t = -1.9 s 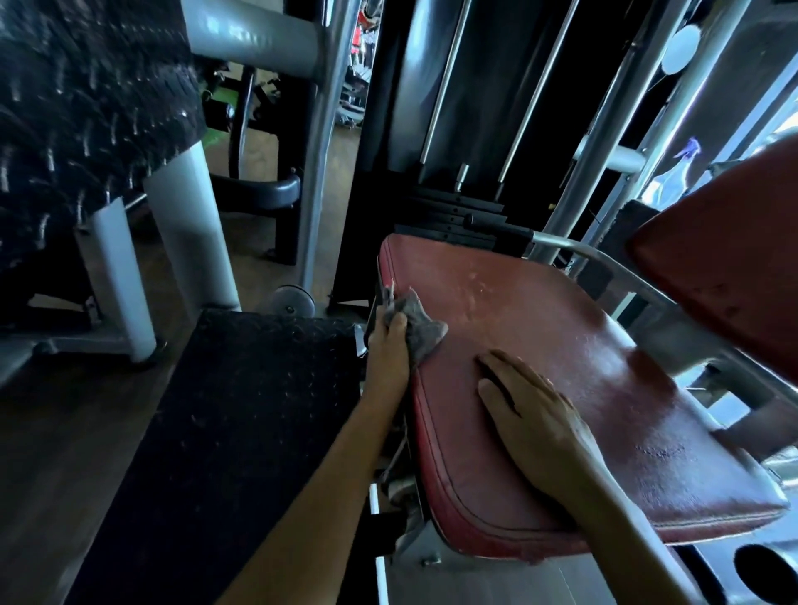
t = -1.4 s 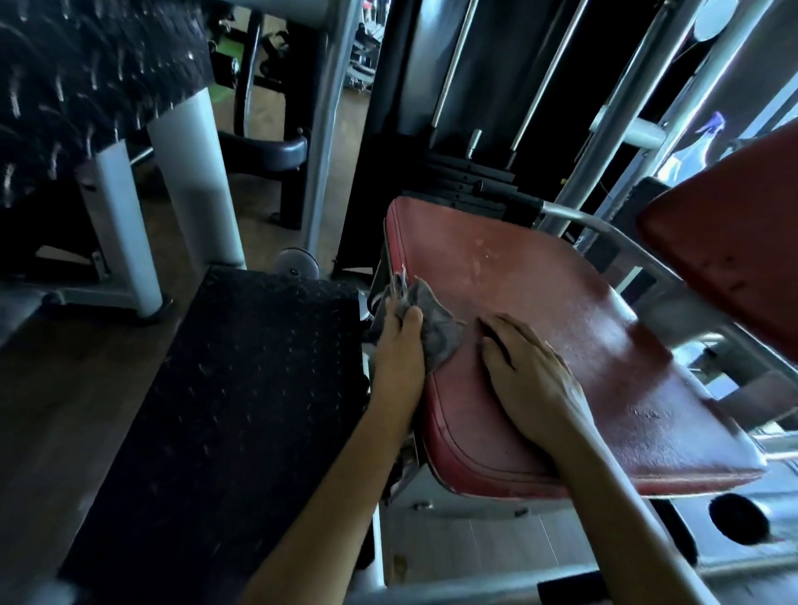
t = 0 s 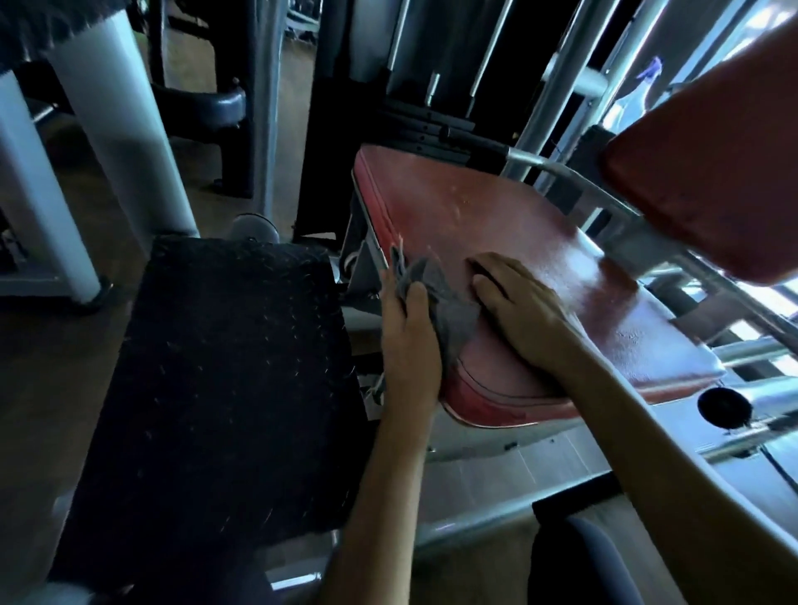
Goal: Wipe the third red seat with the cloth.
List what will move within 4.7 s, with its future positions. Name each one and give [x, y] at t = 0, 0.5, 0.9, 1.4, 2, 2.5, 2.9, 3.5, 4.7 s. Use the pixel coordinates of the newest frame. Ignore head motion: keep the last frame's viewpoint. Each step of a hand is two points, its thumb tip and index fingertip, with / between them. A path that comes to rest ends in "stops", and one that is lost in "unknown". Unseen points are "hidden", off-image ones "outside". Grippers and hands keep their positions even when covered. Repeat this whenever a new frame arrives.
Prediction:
gray cloth: [430, 303] [428, 307] [405, 234] [459, 309] [471, 298] [513, 329] [530, 378] [564, 394] [580, 384]
left hand: [419, 274]/[402, 256] [421, 282]/[402, 257] [392, 223]/[386, 215] [465, 281]/[440, 242] [453, 184]/[468, 188] [512, 240]/[524, 247] [542, 294]/[552, 295] [541, 305]/[553, 294] [550, 313]/[555, 302]
right hand: [476, 274]/[470, 249] [477, 274]/[470, 249] [478, 271]/[470, 245] [513, 261]/[499, 239] [459, 246]/[457, 226] [478, 288]/[493, 258] [489, 369]/[538, 340] [577, 382]/[633, 398] [612, 369]/[655, 392]

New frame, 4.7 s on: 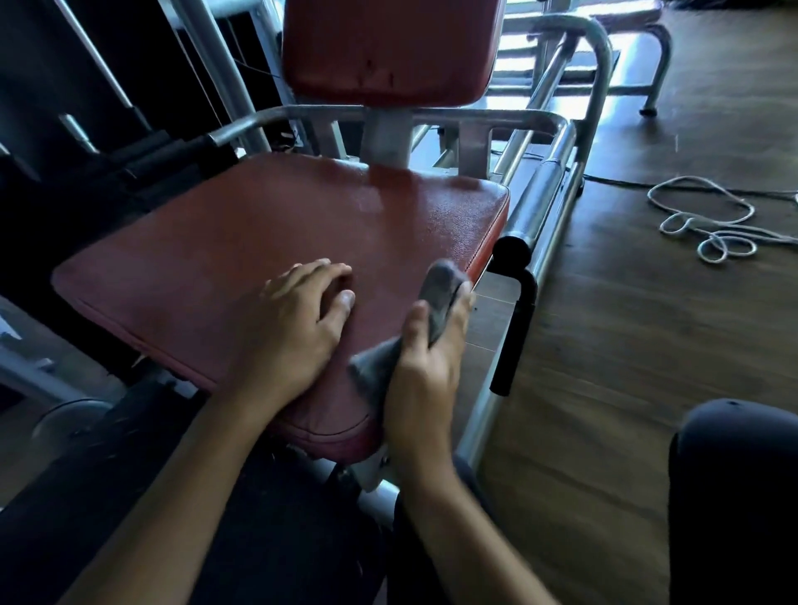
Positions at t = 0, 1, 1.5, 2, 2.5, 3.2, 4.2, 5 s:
gray cloth: [418, 327] [486, 217] [434, 305] [476, 236] [409, 296] [377, 250] [353, 243] [344, 245]
left hand: [348, 293]/[350, 268] [350, 286]/[349, 266] [348, 288]/[349, 269] [346, 289]/[347, 266] [319, 268]/[326, 264] [245, 270]/[247, 259] [239, 282]/[241, 266] [243, 292]/[240, 271]
right hand: [423, 302]/[470, 275] [493, 192]/[471, 239] [442, 275]/[477, 257] [482, 208]/[466, 231] [370, 284]/[405, 245] [306, 245]/[314, 218] [302, 273]/[294, 246] [313, 256]/[305, 238]

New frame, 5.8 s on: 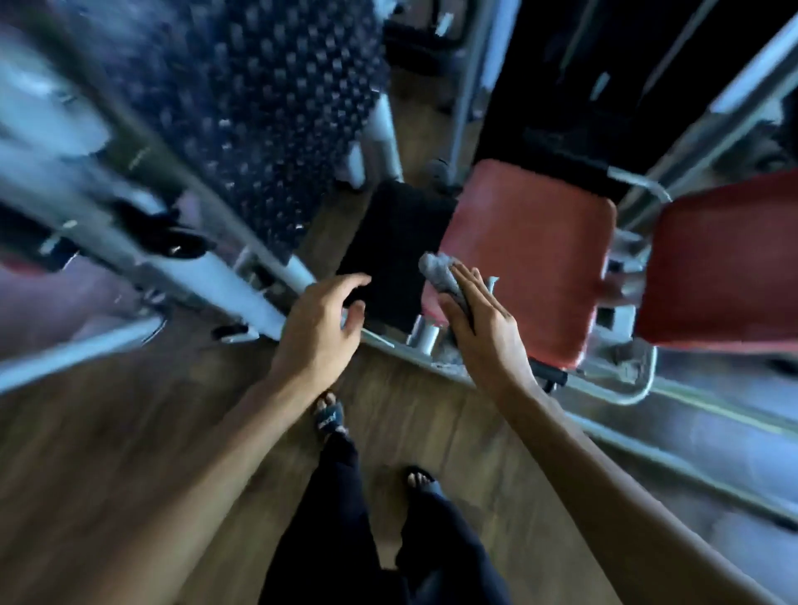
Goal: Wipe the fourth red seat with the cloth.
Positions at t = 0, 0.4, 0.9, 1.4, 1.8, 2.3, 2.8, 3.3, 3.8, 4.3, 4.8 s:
gray cloth: [449, 293] [52, 564] outside outside outside outside outside outside outside outside outside
left hand: [357, 302]/[366, 279] outside outside outside outside outside outside outside outside [32, 178]/[51, 188] [41, 185]/[62, 194]
right hand: [444, 296]/[449, 262] [11, 579]/[11, 511] outside outside outside outside outside outside outside outside/[2, 192] outside/[4, 189]

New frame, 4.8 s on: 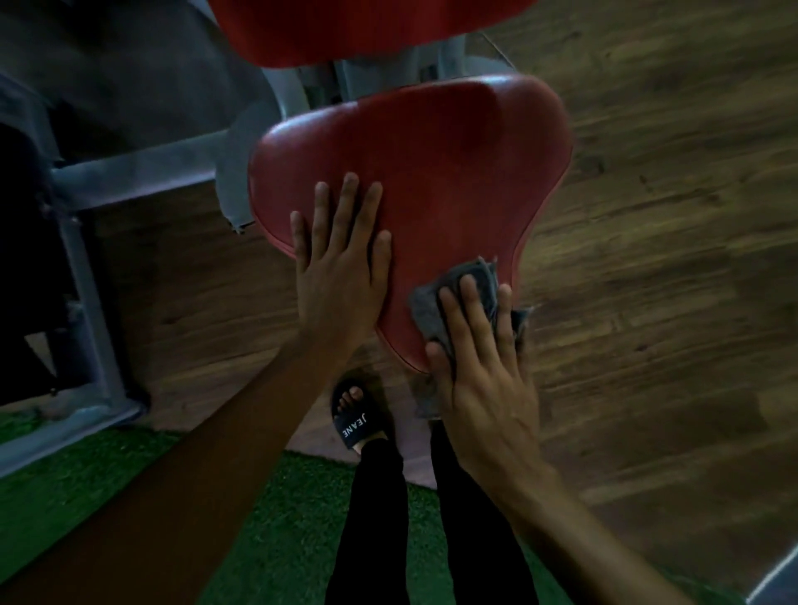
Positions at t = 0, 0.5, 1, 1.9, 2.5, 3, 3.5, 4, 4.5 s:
gray cloth: [461, 318] [472, 252] [463, 272] [518, 150] [508, 167] [503, 130] [476, 207] [449, 143] [432, 212]
left hand: [382, 232]/[368, 183] [382, 233]/[368, 185] [381, 231]/[368, 184] [377, 191]/[349, 146] [380, 192]/[354, 150] [379, 192]/[353, 149] [379, 193]/[355, 150] [366, 193]/[354, 152] [308, 175]/[278, 141]
right hand: [432, 346]/[450, 293] [445, 252]/[468, 207] [434, 286]/[452, 237] [504, 141]/[534, 105] [482, 170]/[496, 125] [471, 116]/[485, 72] [444, 210]/[449, 161] [412, 134]/[419, 92] [395, 207]/[395, 159]

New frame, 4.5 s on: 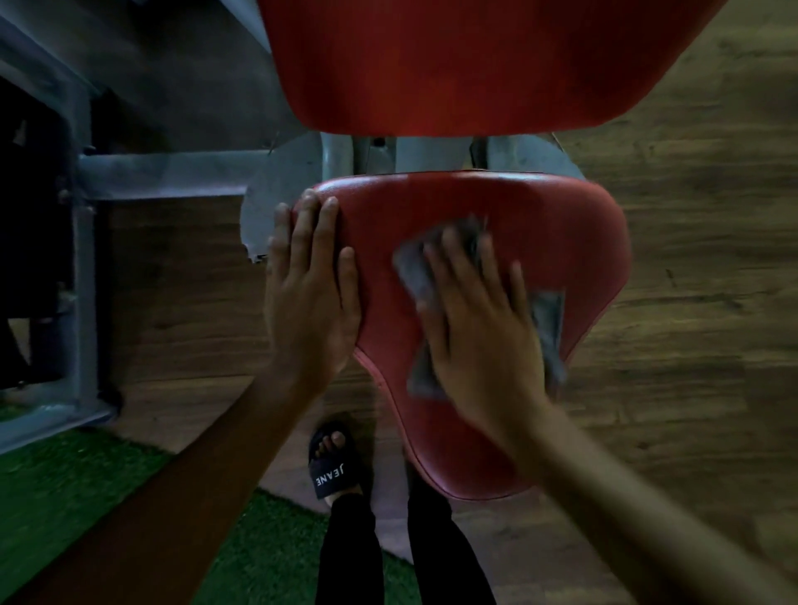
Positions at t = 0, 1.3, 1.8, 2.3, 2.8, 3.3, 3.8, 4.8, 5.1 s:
gray cloth: [469, 309] [447, 335] [412, 294] [421, 323] [324, 271] [356, 235] [379, 268] [342, 235] [308, 268]
left hand: [342, 246]/[318, 201] [498, 372]/[442, 319] [458, 295]/[403, 257] [462, 330]/[417, 282] [364, 273]/[301, 247] [395, 235]/[352, 193] [421, 275]/[382, 226] [391, 232]/[389, 202] [344, 282]/[351, 235]
right hand: [430, 297]/[439, 244] [539, 207]/[541, 173] [523, 208]/[535, 165] [516, 212]/[534, 167] [510, 211]/[532, 166] [510, 211]/[530, 166] [510, 212]/[529, 167] [412, 241]/[422, 194] [365, 253]/[375, 220]

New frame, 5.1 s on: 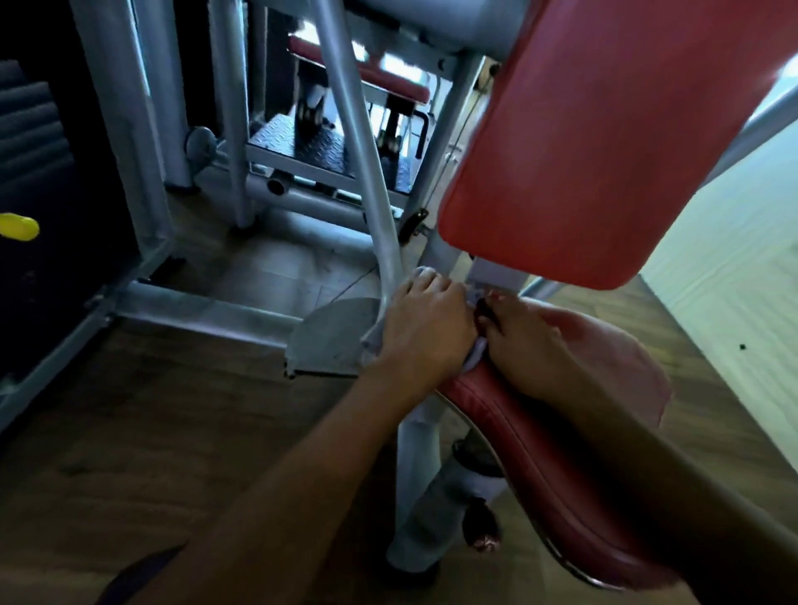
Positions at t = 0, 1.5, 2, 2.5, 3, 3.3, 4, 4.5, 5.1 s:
gray cloth: [424, 318] [412, 347] [399, 324] [412, 339] [498, 424] [486, 405] [576, 495] [563, 462] [571, 467]
left hand: [478, 310]/[458, 308] [399, 308]/[417, 311] [386, 289]/[407, 302] [390, 297]/[411, 306] [507, 388]/[459, 363] [493, 370]/[438, 356] [602, 463]/[511, 393] [626, 452]/[570, 388] [524, 350]/[544, 346]
right hand: [476, 314]/[466, 313] [467, 315]/[463, 302] [466, 313]/[463, 297] [473, 320]/[469, 299] [549, 368]/[535, 336] [549, 370]/[537, 336] [544, 368]/[532, 337] [652, 356]/[621, 350] [575, 387]/[556, 378]

